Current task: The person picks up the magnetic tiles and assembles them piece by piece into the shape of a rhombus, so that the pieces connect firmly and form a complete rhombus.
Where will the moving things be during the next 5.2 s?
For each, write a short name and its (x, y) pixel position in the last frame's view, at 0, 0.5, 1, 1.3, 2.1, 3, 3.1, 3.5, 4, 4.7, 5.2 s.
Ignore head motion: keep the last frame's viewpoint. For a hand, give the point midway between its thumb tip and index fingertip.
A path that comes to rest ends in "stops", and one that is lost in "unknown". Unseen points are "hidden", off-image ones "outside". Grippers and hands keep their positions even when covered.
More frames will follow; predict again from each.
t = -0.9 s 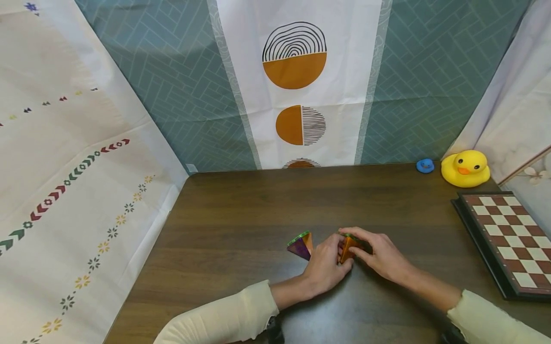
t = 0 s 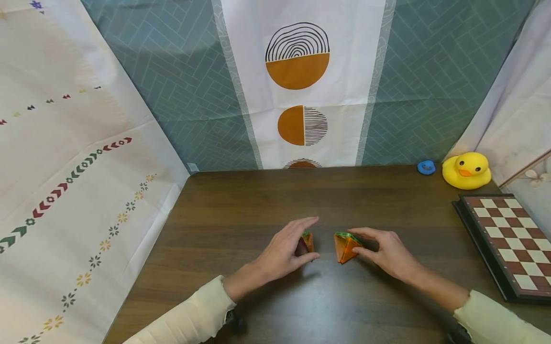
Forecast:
purple, green and orange magnetic tile pyramid: (307, 244) (307, 244) (303, 246) (306, 247) (322, 249) stops
left hand: (317, 239) (299, 241) (299, 245) (302, 246) (317, 246) unknown
right hand: (349, 243) (351, 244) (351, 245) (351, 244) (346, 245) (344, 245) (343, 245) (340, 243) (338, 243) stops

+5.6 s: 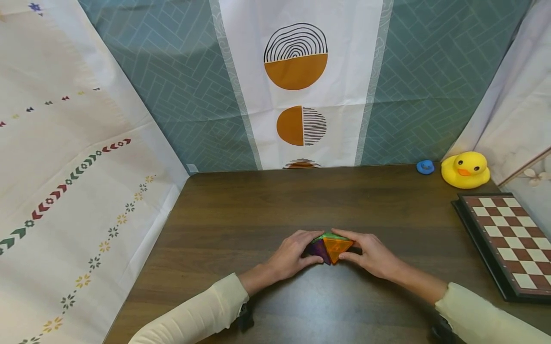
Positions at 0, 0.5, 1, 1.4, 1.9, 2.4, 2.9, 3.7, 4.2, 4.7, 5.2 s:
left hand: (322, 247) (322, 246) (322, 246) (317, 245) (312, 246) (311, 246) (305, 249) stops
right hand: (334, 245) (333, 244) (333, 243) (334, 242) (336, 239) (339, 238) (347, 240) stops

